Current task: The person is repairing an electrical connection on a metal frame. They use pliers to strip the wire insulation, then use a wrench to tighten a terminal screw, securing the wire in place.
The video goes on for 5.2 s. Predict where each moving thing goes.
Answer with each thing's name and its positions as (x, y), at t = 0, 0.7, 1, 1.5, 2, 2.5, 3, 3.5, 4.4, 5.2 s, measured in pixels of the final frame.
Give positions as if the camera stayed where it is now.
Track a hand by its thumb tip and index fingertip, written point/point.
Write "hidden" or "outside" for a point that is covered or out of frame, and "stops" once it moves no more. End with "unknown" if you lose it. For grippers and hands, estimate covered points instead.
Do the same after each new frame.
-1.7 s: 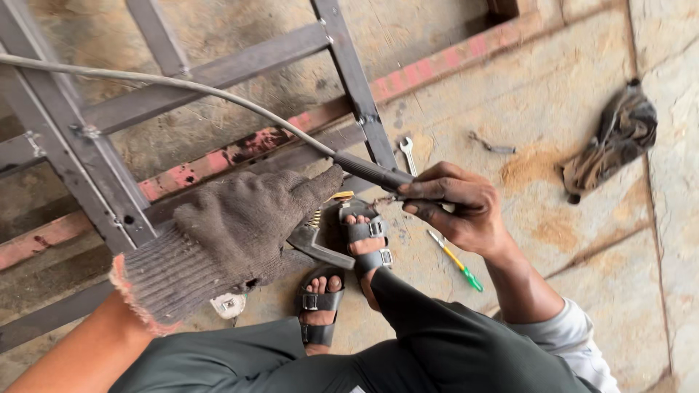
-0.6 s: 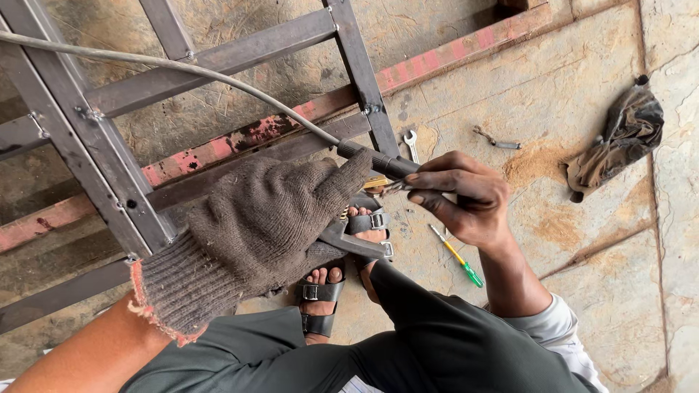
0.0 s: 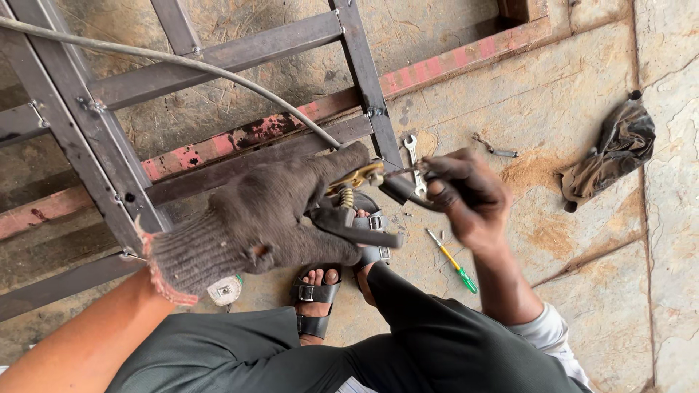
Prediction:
black electrode holder with brass jaws and grey cable: (347, 202) (395, 257) (382, 236) (382, 232) (379, 223) (381, 218) (374, 216) (363, 213) (365, 248) (348, 284)
left hand: (350, 256)/(359, 157) (356, 239)/(375, 170) (348, 229)/(358, 149) (343, 224)/(352, 154) (339, 222)/(349, 154) (380, 238)/(403, 162) (374, 218)/(372, 194) (370, 189)/(377, 173) (380, 248)/(366, 255) (345, 278)/(375, 289)
right hand: (434, 183)/(434, 163) (410, 193)/(401, 179) (411, 196)/(403, 178) (402, 205)/(395, 187) (403, 208)/(398, 183) (394, 202)/(398, 181) (384, 211)/(390, 185) (383, 194)/(386, 181) (394, 233)/(392, 225) (402, 267)/(389, 253)

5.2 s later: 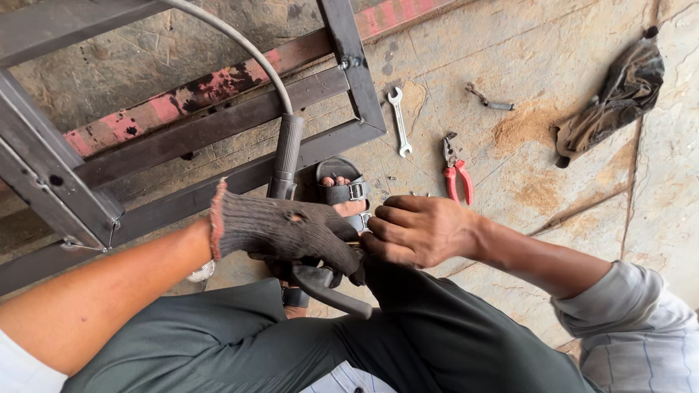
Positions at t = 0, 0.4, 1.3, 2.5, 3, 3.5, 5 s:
black electrode holder with brass jaws and grey cable: (325, 267) (340, 254) (341, 234) (340, 216) (338, 206) (342, 204) (356, 196)
red-handled pliers: (455, 168) (455, 168) (459, 175) (480, 190) (426, 170) (423, 175) (455, 181)
left hand: (322, 260)/(355, 271) (345, 258)/(337, 245) (345, 230)/(341, 210) (354, 211)/(332, 198) (350, 211)/(330, 185) (331, 178)/(322, 160) (359, 198)/(349, 156)
right hand: (384, 246)/(369, 233) (372, 241)/(372, 229) (440, 184)/(454, 167) (467, 245)/(434, 184) (456, 180)/(437, 132) (444, 188)/(440, 133) (455, 198)/(456, 175)

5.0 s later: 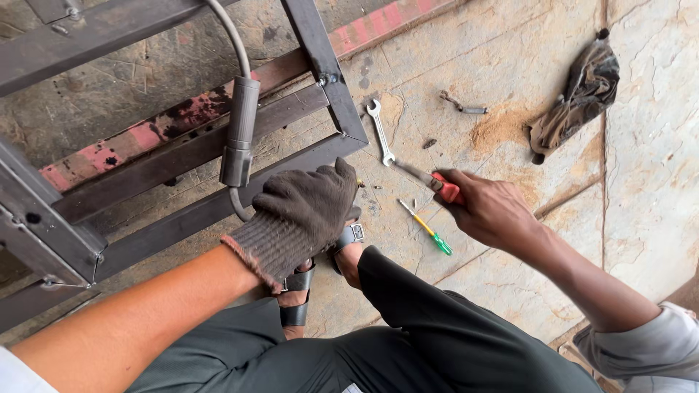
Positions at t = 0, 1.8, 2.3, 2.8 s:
red-handled pliers: (439, 186) (408, 176) (391, 166) (392, 184)
right hand: (440, 201)/(439, 180) (410, 188)/(434, 174) (393, 165)/(413, 146) (383, 202)/(395, 203)

